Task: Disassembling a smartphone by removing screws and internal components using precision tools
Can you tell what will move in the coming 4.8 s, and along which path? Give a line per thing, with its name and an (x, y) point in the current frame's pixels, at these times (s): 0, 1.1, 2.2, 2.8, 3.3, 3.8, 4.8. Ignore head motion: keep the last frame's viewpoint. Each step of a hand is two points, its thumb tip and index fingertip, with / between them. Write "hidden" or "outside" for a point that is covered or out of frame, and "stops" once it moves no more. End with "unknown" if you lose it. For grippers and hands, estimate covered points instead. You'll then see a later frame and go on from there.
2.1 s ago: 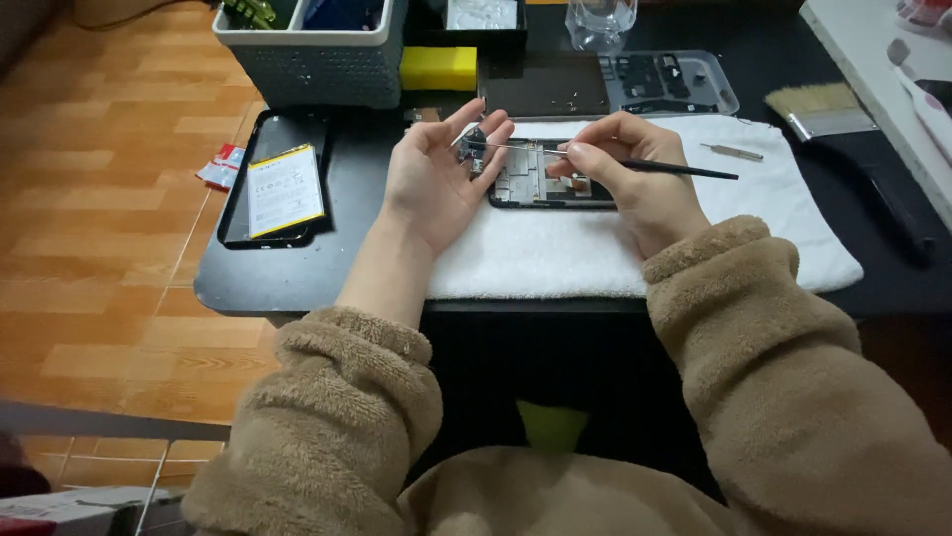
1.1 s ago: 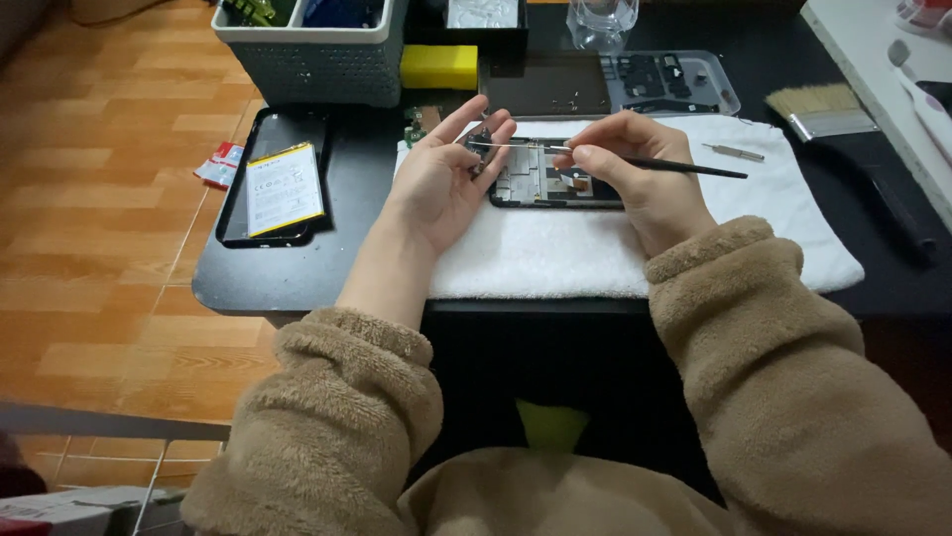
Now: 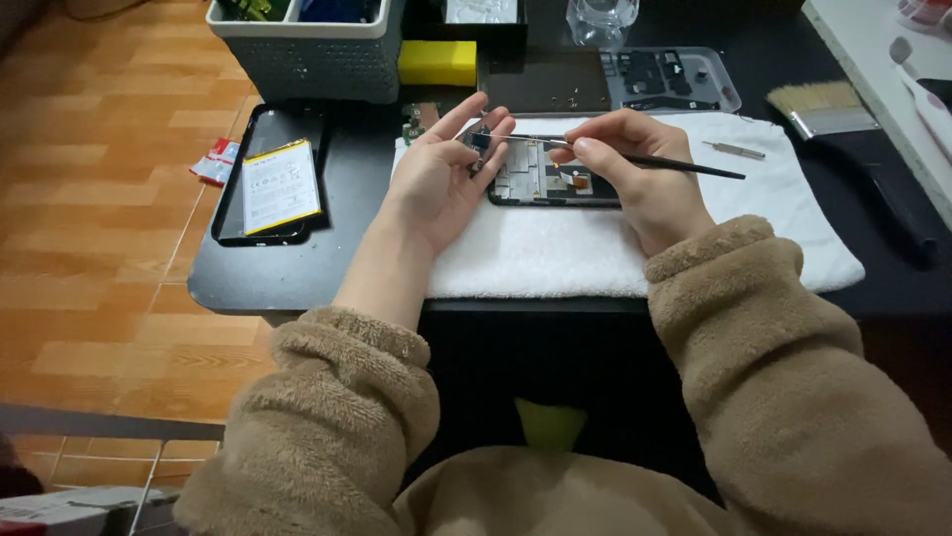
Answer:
left hand: (474, 163)/(480, 99) (475, 163)/(482, 99) (468, 134)/(480, 107) stops
right hand: (574, 141)/(568, 137) (578, 138)/(572, 138) (562, 159)/(557, 149) (569, 147)/(561, 146) (566, 144)/(554, 144) (566, 146)/(557, 145) (571, 150)/(564, 151)

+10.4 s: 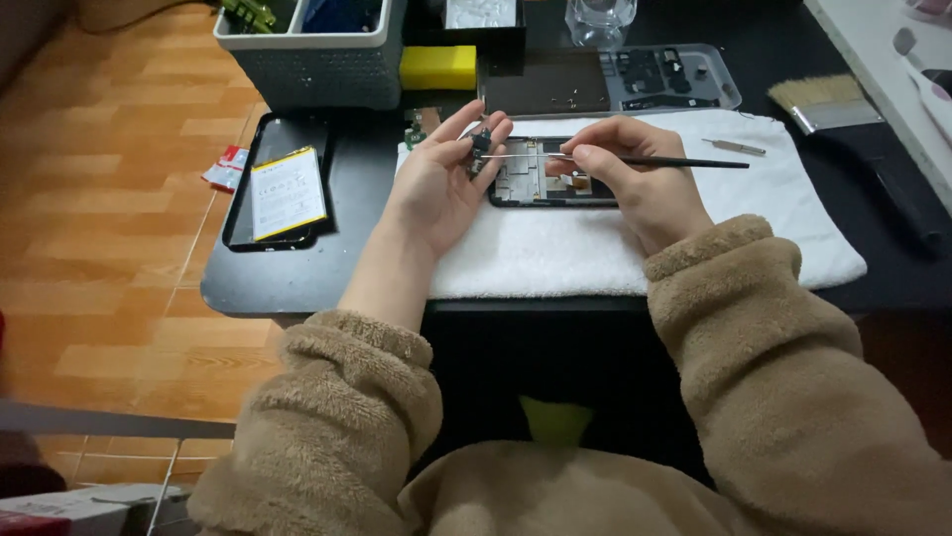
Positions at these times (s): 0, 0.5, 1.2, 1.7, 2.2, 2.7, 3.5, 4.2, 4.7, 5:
thin metal pick with black handle: (617, 159) (617, 161) (610, 161) (612, 159) (665, 141) (635, 151) (617, 164) (662, 145) stops
small dark circuit board: (480, 146) (480, 148) (476, 145) (476, 142) (474, 141) (475, 143) (472, 147) (467, 117) (475, 116) (485, 127)
left hand: (467, 142)/(476, 103) (468, 144)/(478, 104) (451, 118)/(484, 104) (454, 121)/(482, 105) (477, 159)/(463, 104) (462, 143)/(473, 104) (461, 132)/(480, 104) (464, 130)/(478, 94) (470, 128)/(477, 95) (480, 131)/(488, 104)
right hand: (565, 147)/(556, 147) (569, 150)/(565, 152) (563, 155)/(557, 149) (568, 148)/(560, 145) (629, 124)/(617, 124) (591, 129)/(580, 131) (570, 154)/(562, 156) (626, 130)/(611, 131) stops

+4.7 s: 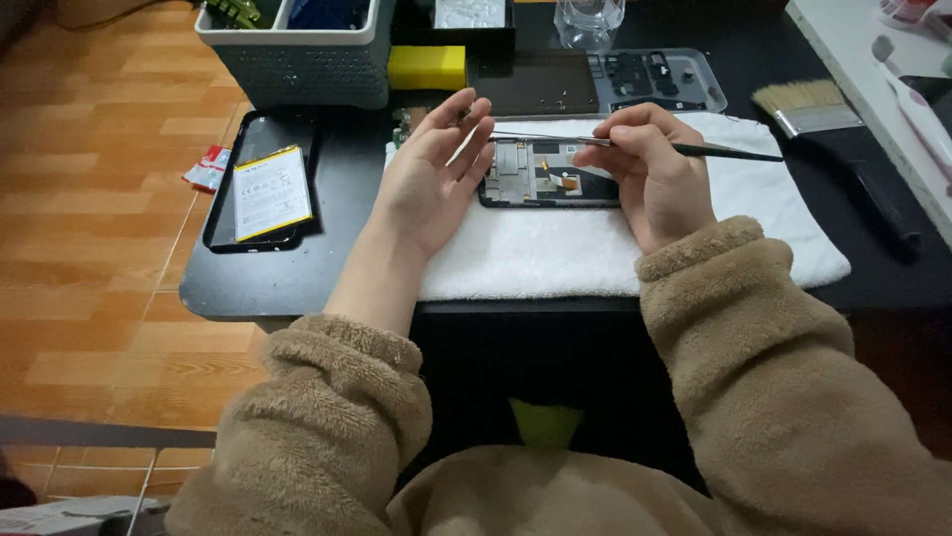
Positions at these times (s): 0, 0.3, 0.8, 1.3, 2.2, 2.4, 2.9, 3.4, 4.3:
small dark circuit board: (466, 115) (475, 127) (470, 126) (481, 139) stops
left hand: (460, 127)/(467, 94) (470, 130)/(479, 103) (467, 127)/(480, 102) (477, 138)/(478, 119) (468, 133)/(485, 123) (448, 122)/(488, 120) (484, 158)/(491, 122) (476, 157)/(486, 124) (466, 140)/(486, 122)
right hand: (615, 130)/(602, 130) (614, 129)/(604, 129) (622, 124)/(613, 123) (608, 123)/(602, 118) (589, 134)/(582, 137) (592, 136)/(587, 138) (602, 135)/(593, 133) (605, 134)/(595, 134) (621, 137)/(607, 137)

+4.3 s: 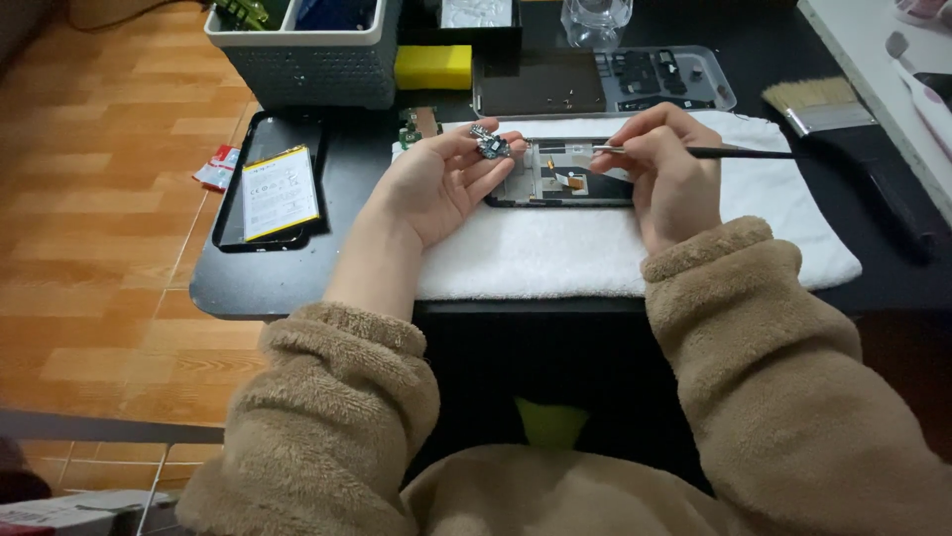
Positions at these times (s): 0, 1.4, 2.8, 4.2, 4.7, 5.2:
thin metal pick with black handle: (665, 152) (560, 157) hidden hidden hidden hidden
small dark circuit board: (489, 143) (562, 124) (645, 149) (644, 149) (651, 145) (673, 140)
left hand: (472, 142)/(492, 123) (554, 79)/(569, 115) outside (197, 2)/(219, 18) (421, 16)/outside (622, 214)/(599, 129)
right hand: (628, 139)/(614, 139) (558, 166)/(548, 110) (639, 155)/(653, 135) (638, 159)/(646, 138) (646, 153)/(653, 133) (674, 142)/(674, 116)

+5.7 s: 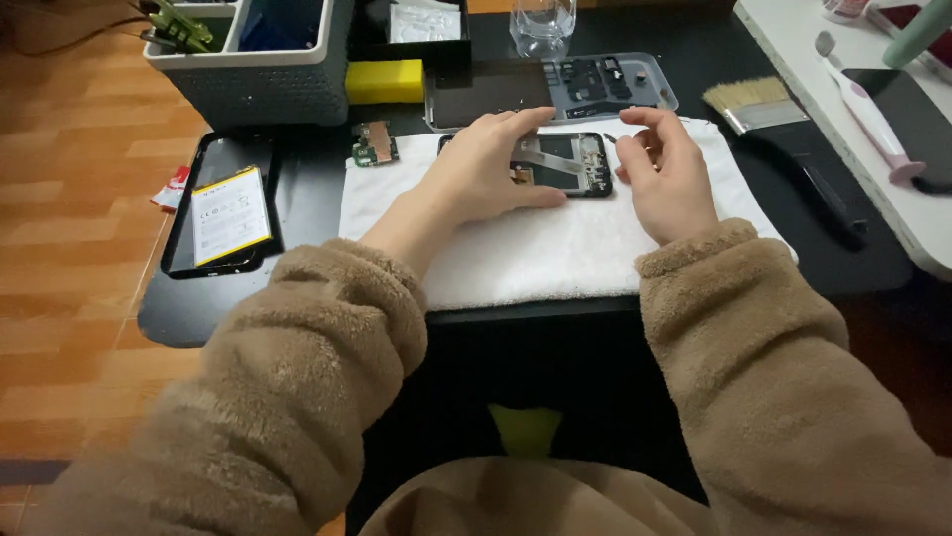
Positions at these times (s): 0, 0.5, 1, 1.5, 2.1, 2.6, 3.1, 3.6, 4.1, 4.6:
small dark circuit board: (613, 141) (600, 161) (603, 170) (597, 165) (597, 162) (599, 164) (601, 166) stops
left hand: (564, 203)/(549, 112) (563, 192)/(549, 111) (548, 174)/(550, 148) (567, 219)/(587, 180) (566, 219)/(583, 178) (565, 221)/(587, 177) (568, 215)/(587, 173) (593, 189)/(585, 181) (592, 185)/(587, 174) (588, 188)/(590, 168)
right hand: (628, 143)/(625, 117) (593, 179)/(593, 143) (627, 154)/(609, 130) (618, 176)/(602, 144) (620, 182)/(596, 146) (617, 183)/(596, 147) (617, 179)/(599, 151) (632, 166)/(611, 159) (646, 167)/(607, 161) (640, 166)/(615, 163)

